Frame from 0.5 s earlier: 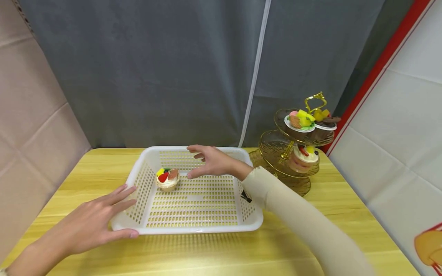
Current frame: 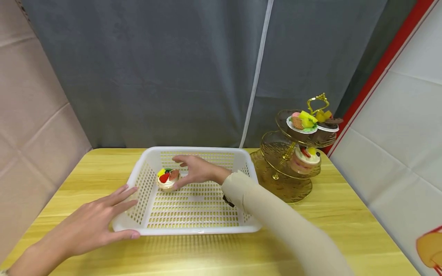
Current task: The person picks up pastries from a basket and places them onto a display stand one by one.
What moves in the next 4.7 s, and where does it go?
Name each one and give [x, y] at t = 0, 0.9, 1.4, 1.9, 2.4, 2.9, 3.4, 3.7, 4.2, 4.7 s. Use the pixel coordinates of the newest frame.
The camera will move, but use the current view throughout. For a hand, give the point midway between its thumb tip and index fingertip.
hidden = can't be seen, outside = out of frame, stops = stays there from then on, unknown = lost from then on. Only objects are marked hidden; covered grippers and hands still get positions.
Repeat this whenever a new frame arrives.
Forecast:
cream pastry with strawberry topping: [168, 179] [167, 178] [172, 179] [181, 179] [188, 181] [213, 177] [241, 176] [259, 169] [283, 158] hidden
right hand: [171, 174] [164, 181] [170, 182] [178, 182] [184, 184] [206, 179] [236, 177] [255, 170] [281, 158] unknown

